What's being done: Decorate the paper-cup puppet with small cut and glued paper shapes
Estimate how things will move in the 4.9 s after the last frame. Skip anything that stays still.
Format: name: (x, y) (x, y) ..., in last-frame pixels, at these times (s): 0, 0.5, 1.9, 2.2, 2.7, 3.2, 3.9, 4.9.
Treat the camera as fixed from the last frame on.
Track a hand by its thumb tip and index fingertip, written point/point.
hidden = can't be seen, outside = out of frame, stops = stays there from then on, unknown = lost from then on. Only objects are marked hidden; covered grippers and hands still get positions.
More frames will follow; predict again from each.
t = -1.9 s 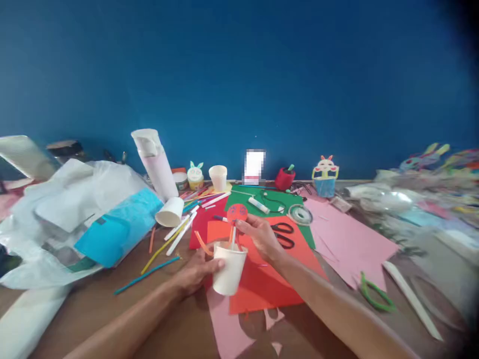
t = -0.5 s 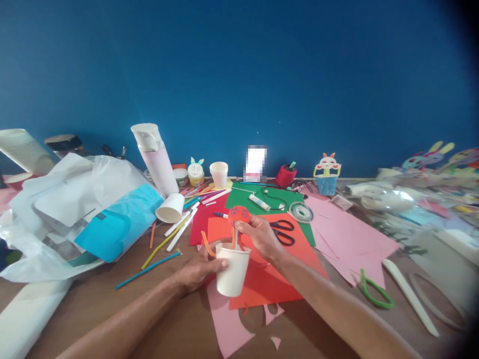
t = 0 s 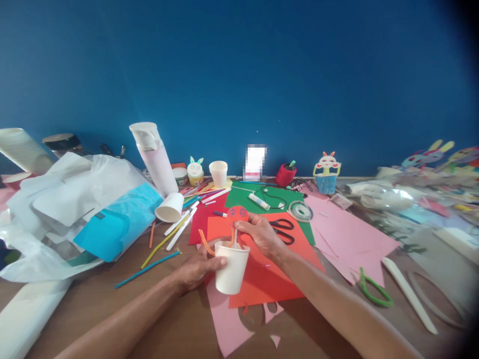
right hand: (237, 224)/(233, 220) (237, 222)/(233, 218) (237, 222)/(232, 218) (236, 221)/(232, 220) (236, 217)/(229, 223) (234, 220)/(228, 228) (237, 219)/(230, 225) (250, 209)/(234, 220)

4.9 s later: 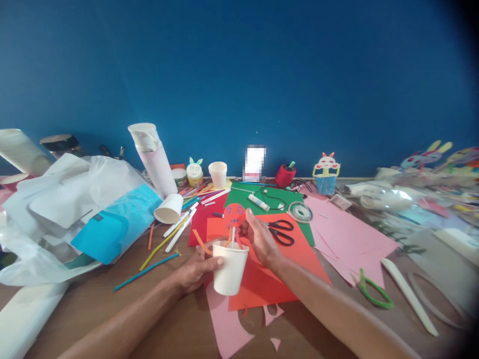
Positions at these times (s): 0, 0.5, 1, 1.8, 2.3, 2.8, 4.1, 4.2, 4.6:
white paper-cup puppet with red face and orange arms: (229, 267) (211, 245) (208, 236) (209, 233) (209, 232) (213, 232) (238, 211) (242, 207) (233, 215)
left hand: (224, 262)/(233, 239) (204, 243)/(213, 224) (201, 235)/(206, 213) (203, 232)/(209, 215) (203, 235)/(205, 211) (207, 239)/(207, 215) (202, 229)/(206, 217) (202, 228)/(205, 219) (202, 226)/(204, 222)
right hand: (249, 211)/(234, 222) (256, 204)/(243, 208) (263, 205)/(248, 207) (245, 219)/(236, 219) (245, 219)/(239, 220) (230, 239)/(232, 218) (241, 219)/(245, 199) (246, 214)/(250, 195) (238, 223)/(241, 201)

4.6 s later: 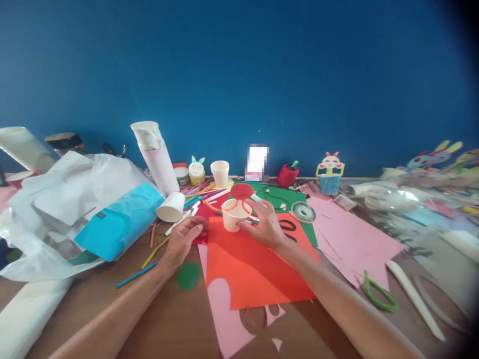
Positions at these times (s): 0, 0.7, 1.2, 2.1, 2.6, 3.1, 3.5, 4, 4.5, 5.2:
white paper-cup puppet with red face and orange arms: (235, 214) (226, 222) (222, 226) (208, 211) stops
left hand: (204, 225)/(206, 221) (212, 233)/(212, 222) (219, 238)/(216, 223) (208, 221)/(201, 210) (208, 222)/(202, 213) (204, 224)/(201, 217) (200, 225)/(201, 215) (195, 228)/(201, 220) (200, 229)/(204, 222) (206, 226)/(204, 221)
right hand: (240, 222)/(244, 200) (230, 231)/(234, 207) (226, 234)/(230, 210) (240, 224)/(236, 215) (231, 242)/(226, 233) (232, 239)/(227, 233) (245, 221)/(239, 221) (257, 220)/(253, 223) (255, 226)/(257, 228) (236, 236)/(235, 238)

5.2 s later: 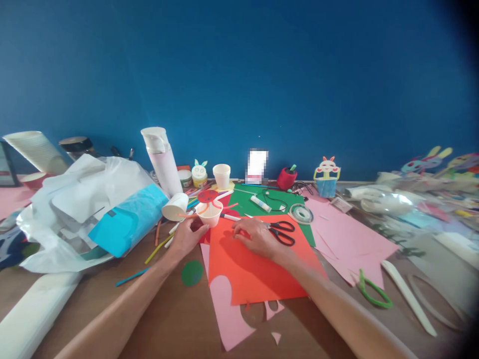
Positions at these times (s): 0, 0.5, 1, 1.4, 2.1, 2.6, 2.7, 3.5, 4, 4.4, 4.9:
white paper-cup puppet with red face and orange arms: (209, 213) (209, 213) (217, 215) (234, 196) (248, 195) (247, 199) stops
plain white paper cup: (175, 207) (175, 207) (175, 207) (175, 207) (182, 200) (182, 198) (182, 197) (190, 200) (182, 201) stops
pink paper circle with green marks: hidden hidden hidden hidden hidden hidden hidden hidden (205, 225) (200, 225) (214, 221)
left hand: (209, 225)/(206, 221) (207, 225)/(209, 220) (208, 225)/(213, 216) (184, 221)/(192, 217) (186, 224)/(190, 212) (181, 221)/(184, 220) (185, 222)/(187, 221) (191, 222)/(191, 224) (198, 225)/(201, 225) (202, 230)/(207, 226) (203, 234)/(209, 227)
right hand: (237, 235)/(237, 237) (227, 236)/(224, 238) (227, 227)/(224, 228) (240, 210)/(237, 211) (254, 202)/(252, 204) (252, 204)/(250, 205) (252, 204)/(250, 205) (252, 204)/(251, 204) (249, 206)/(246, 207) (222, 230)/(223, 227) (227, 223)/(224, 232)

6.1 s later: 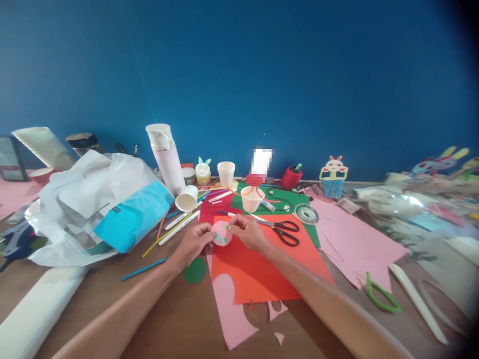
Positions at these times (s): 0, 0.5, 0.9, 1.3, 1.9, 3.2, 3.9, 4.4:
pink paper circle with green marks: (222, 233) (222, 231) (220, 225) (223, 224) (225, 224) (226, 226) (226, 225) (223, 229)
left hand: (219, 233)/(214, 238) (216, 229)/(214, 238) (218, 228)/(215, 232) (220, 230)/(219, 234) (223, 234)/(225, 236) (221, 231)/(224, 236) (219, 231)/(221, 239) (219, 230)/(218, 236)
right hand: (230, 226)/(231, 230) (234, 220)/(230, 222) (233, 219)/(231, 219) (229, 225)/(227, 225) (228, 228)/(225, 229) (227, 227)/(227, 218) (224, 230)/(229, 216) (222, 233)/(225, 220)

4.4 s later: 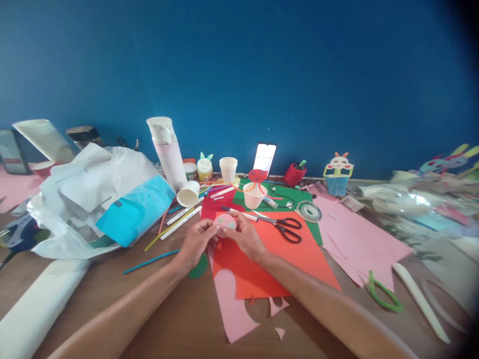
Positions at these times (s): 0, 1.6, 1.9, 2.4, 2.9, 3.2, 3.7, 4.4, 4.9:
right hand: (224, 229)/(227, 215) (225, 230)/(226, 216) (224, 231)/(227, 217) (222, 234)/(226, 217) (223, 234)/(226, 214) (223, 240)/(222, 217) (228, 242)/(220, 217) (233, 221)/(229, 217) (254, 224)/(249, 225)

